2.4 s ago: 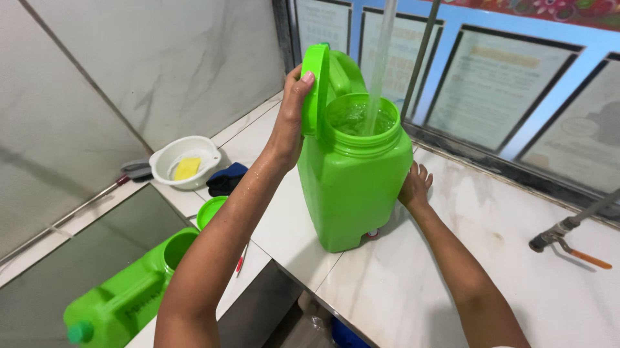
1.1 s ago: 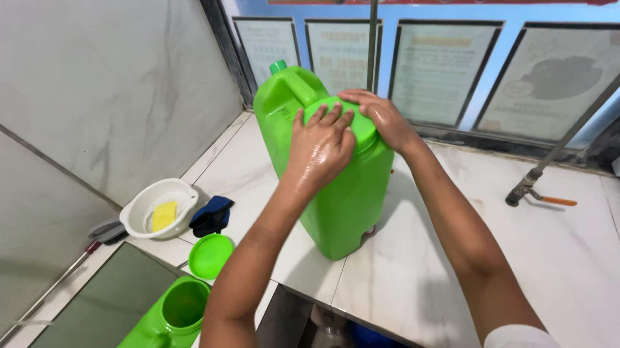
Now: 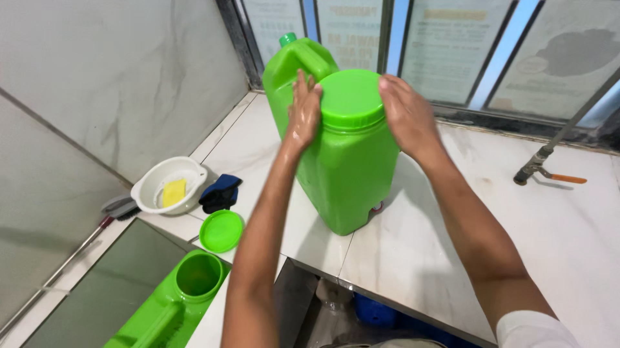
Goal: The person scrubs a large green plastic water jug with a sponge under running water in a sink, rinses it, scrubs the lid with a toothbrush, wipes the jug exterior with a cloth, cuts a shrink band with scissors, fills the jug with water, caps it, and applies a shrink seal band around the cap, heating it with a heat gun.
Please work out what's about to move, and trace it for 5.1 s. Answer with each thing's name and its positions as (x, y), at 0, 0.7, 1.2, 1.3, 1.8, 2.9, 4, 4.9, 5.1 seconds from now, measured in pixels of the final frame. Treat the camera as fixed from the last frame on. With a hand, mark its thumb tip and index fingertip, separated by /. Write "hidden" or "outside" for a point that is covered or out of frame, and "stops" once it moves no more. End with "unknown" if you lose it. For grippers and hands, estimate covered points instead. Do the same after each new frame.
large round green jug lid: (351, 98) (347, 96) (356, 121) (366, 133) (412, 128) stops
large printed shrink band: hidden hidden hidden hidden hidden outside (403, 152) (391, 148) (391, 149)
left hand: (327, 85)/(302, 70) (311, 93)/(305, 84) (299, 120)/(299, 115) (303, 127)/(305, 114) (554, 195)/(558, 175) outside (330, 106)/(330, 118) (333, 111)/(324, 116) (331, 113)/(326, 116)
right hand: (382, 68)/(372, 72) (370, 69)/(355, 66) (366, 87)/(352, 81) (386, 107)/(372, 97) outside outside (435, 96)/(411, 81) (404, 89)/(388, 75) (405, 94)/(390, 74)

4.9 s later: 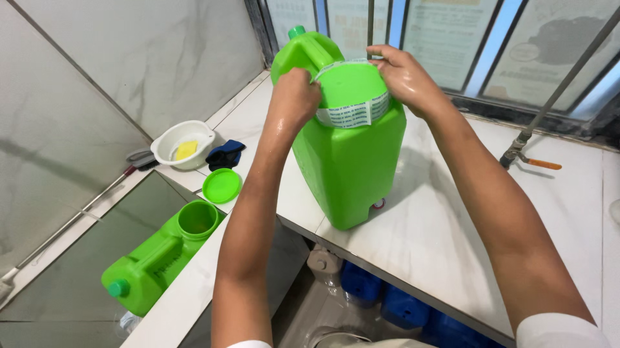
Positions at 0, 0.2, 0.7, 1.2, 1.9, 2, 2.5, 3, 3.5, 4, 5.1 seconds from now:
large printed shrink band: (352, 112) (351, 113) (367, 117) stops
small printed shrink band: hidden hidden hidden hidden outside outside outside (312, 16) (287, 29) (290, 25) (316, 38)
left hand: (316, 84)/(309, 88) (313, 84)/(310, 87) (428, 87)/(422, 57) outside outside outside outside/(617, 108) (311, 18)/(308, 23) (280, 25)/(281, 31) (283, 26)/(281, 33) (315, 30)/(313, 32)
right hand: (377, 65)/(367, 52) (380, 71)/(370, 52) (468, 119)/(452, 103) outside outside outside outside unknown

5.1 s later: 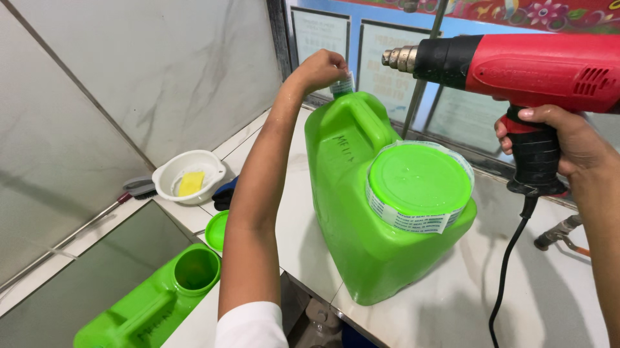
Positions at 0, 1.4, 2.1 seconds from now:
red and black heat gun: (528, 75) (494, 70) (480, 66)
left hand: (342, 77)/(339, 77) (346, 90)/(335, 76) (337, 96)/(326, 74)
right hand: (526, 115)/(507, 105) (492, 108)/(473, 108) (480, 106)/(470, 101)

